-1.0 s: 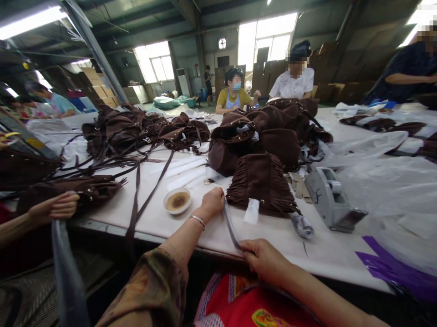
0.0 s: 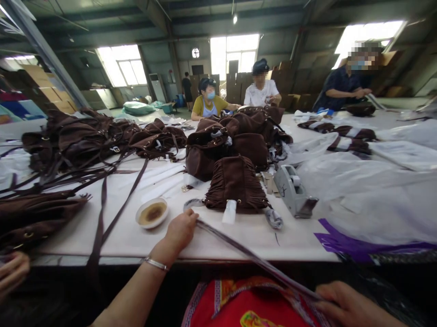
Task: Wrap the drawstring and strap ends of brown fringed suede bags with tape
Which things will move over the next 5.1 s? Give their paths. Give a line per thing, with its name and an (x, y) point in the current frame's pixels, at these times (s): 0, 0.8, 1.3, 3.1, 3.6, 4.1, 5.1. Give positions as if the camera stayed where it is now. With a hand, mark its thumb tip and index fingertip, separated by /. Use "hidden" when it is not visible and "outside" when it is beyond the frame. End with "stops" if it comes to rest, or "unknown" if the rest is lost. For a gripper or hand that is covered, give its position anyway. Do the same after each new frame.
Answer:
plastic-sleeved bag strap: (249, 254) (216, 226) (187, 228) (253, 240) (249, 227) (244, 227) (240, 223)
left hand: (194, 224)/(199, 221) (205, 240)/(212, 230) (215, 245)/(219, 248) (247, 244)/(247, 245) unknown
right hand: (307, 301)/(322, 320) (279, 258)/(283, 267) (269, 242)/(271, 249) (257, 236)/(256, 238) (249, 223)/(251, 227) (251, 231)/(254, 234) (245, 223)/(246, 224)

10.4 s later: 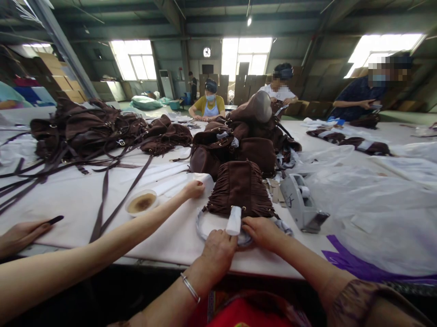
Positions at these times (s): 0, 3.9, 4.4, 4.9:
right hand: (243, 227)/(247, 227) (271, 193)/(268, 192) unknown

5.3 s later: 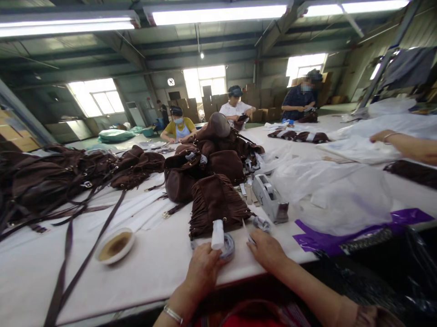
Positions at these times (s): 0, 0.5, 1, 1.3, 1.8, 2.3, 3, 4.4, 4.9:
plastic-sleeved bag strap: (225, 246) (226, 231) (225, 226) (231, 227) (234, 232) (234, 232) (235, 237) (237, 273) (234, 272)
brown cardboard strip: (247, 232) (243, 233) (238, 234) (238, 233) (229, 227) (227, 229) (223, 230) (230, 262) hidden
left hand: (221, 260)/(222, 257) (222, 237)/(219, 249) (218, 226)/(222, 237) (227, 234)/(225, 247) (229, 245)/(230, 254) (226, 246)/(227, 254) (227, 246)/(224, 257) (239, 279)/(239, 290) (239, 278)/(234, 288)
right hand: (250, 243)/(251, 244) (253, 238)/(249, 253) (244, 237)/(249, 249) (239, 234)/(242, 246) (236, 240)/(234, 236) (236, 241)/(233, 234) (242, 248)/(243, 254) (238, 263)/(230, 256) (238, 270)/(236, 275)

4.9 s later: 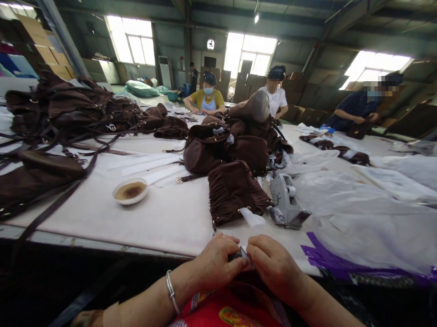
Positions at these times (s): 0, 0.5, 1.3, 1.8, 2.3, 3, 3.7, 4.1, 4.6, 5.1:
plastic-sleeved bag strap: (243, 257) (247, 259) (244, 264) (239, 254) (242, 246) (246, 246) (250, 243) (249, 238) (246, 237) (244, 233)
piece of clear tape: hidden hidden hidden hidden hidden hidden (304, 224) (253, 247) (251, 250) (248, 243)
left hand: (248, 264)/(239, 271) (249, 275)/(246, 274) (244, 271)/(240, 273) (245, 261)/(236, 268) (244, 252)/(244, 259) (243, 254)/(247, 254) (248, 252)/(252, 253) (248, 254)/(251, 254) (244, 254)/(250, 259) (243, 247)/(247, 247)
right hand: (250, 258)/(246, 260) (246, 251)/(240, 254) (248, 258)/(251, 267) (250, 263)/(248, 266) (259, 261)/(249, 249) (301, 202)/(300, 206) (300, 227)/(302, 235) (254, 249)/(258, 267) (250, 247)/(256, 263) (249, 248)/(248, 255)

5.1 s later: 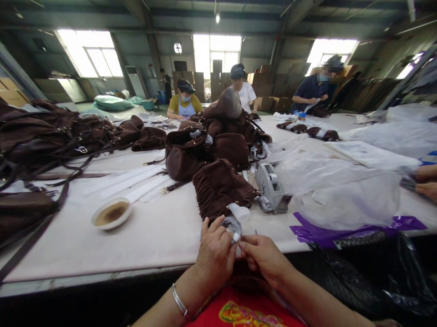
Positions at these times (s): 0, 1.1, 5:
piece of clear tape: (236, 238) (224, 232) hidden
brown suede drawstring bucket bag: (186, 153) (186, 153) (202, 177)
right hand: (237, 243)/(239, 250) (223, 239)/(224, 243) (250, 215)/(244, 208)

